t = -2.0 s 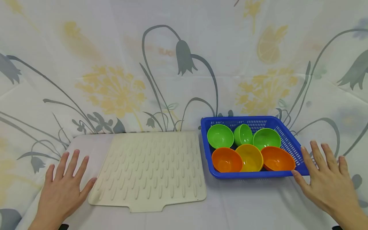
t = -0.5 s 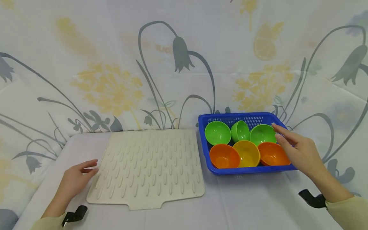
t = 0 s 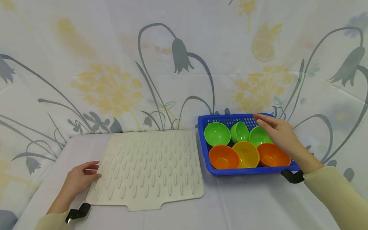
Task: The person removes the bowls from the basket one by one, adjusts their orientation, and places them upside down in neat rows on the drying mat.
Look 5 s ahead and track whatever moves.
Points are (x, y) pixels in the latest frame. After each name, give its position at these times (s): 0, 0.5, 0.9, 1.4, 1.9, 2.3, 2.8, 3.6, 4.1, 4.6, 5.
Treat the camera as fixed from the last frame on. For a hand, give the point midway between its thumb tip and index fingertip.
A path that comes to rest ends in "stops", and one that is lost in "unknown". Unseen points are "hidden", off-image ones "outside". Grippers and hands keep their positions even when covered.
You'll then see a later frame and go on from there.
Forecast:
green plastic bowl: (217, 135) (217, 135) (217, 135) (217, 135) (217, 135) (219, 138) (219, 134) (224, 127) (223, 136) (219, 155) (211, 166)
left hand: (102, 168) (102, 168) (102, 168) (103, 169) (103, 169) (103, 169) (103, 169) (103, 169) (103, 169) (104, 163) (121, 160)
right hand: (257, 118) (240, 113) (231, 115) (221, 121) (220, 124) (220, 128) (222, 123) (233, 117) (231, 125) (225, 140) (216, 150)

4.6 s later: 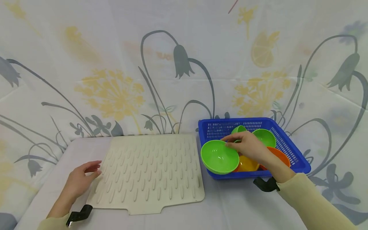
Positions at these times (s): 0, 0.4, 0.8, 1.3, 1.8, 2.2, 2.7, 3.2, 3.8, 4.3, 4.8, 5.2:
green plastic bowl: (220, 157) (212, 169) (202, 174) (190, 183) (187, 182) (184, 182) (181, 177) (176, 174) (178, 177) (174, 177) (169, 176) (157, 164)
left hand: (105, 166) (122, 163) (145, 166) (170, 176) (177, 179) (175, 179) (173, 176) (168, 177) (172, 184) (167, 175) (165, 173) (156, 163)
right hand: (226, 143) (217, 153) (209, 159) (198, 165) (194, 164) (193, 165) (195, 163) (193, 166) (185, 169) (182, 169) (176, 169) (170, 160)

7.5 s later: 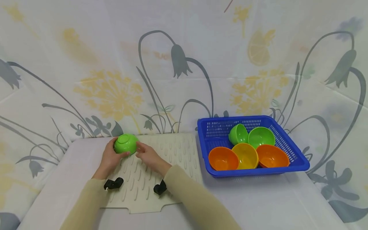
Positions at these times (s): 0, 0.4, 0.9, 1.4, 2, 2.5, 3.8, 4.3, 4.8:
orange plastic bowl: (223, 160) (223, 160) (223, 160) (223, 160) (223, 160) (223, 160) (223, 159) (222, 157) (221, 149)
right hand: (138, 148) (140, 146) (147, 135) (163, 123) (211, 121) (216, 133) (221, 148) (222, 144) (224, 138)

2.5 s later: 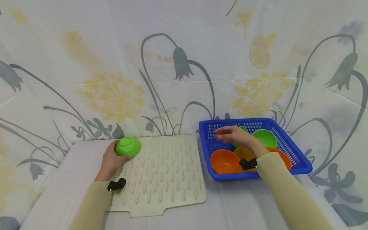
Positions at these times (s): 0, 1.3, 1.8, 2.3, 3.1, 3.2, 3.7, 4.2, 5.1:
orange plastic bowl: (225, 162) (226, 162) (225, 159) (224, 151) (217, 147) (216, 147) (212, 151) (206, 160) (197, 165)
right hand: (218, 135) (223, 150) (223, 146) (226, 140) (224, 136) (223, 136) (219, 139) (214, 147) (207, 150)

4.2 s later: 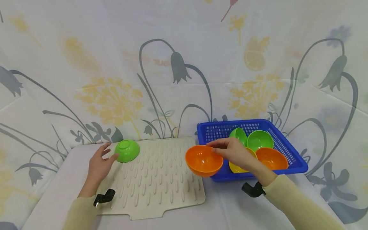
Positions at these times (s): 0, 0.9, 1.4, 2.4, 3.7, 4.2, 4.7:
orange plastic bowl: (204, 160) (195, 165) (189, 169) (187, 173) (180, 171) (178, 171) (177, 173)
left hand: (117, 147) (166, 162) (179, 168) (182, 172) (174, 173) (173, 176) (169, 172)
right hand: (211, 148) (205, 151) (199, 154) (198, 159) (193, 160) stops

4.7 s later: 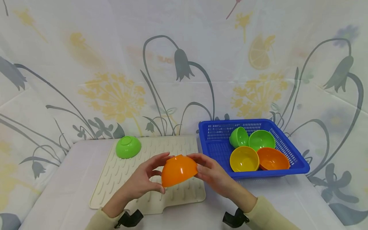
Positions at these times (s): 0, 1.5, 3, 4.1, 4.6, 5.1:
orange plastic bowl: (179, 171) (172, 164) (158, 146) stops
left hand: (171, 169) (168, 165) (156, 146) stops
right hand: (192, 160) (181, 162) (166, 145) (165, 143) (165, 133) (176, 115)

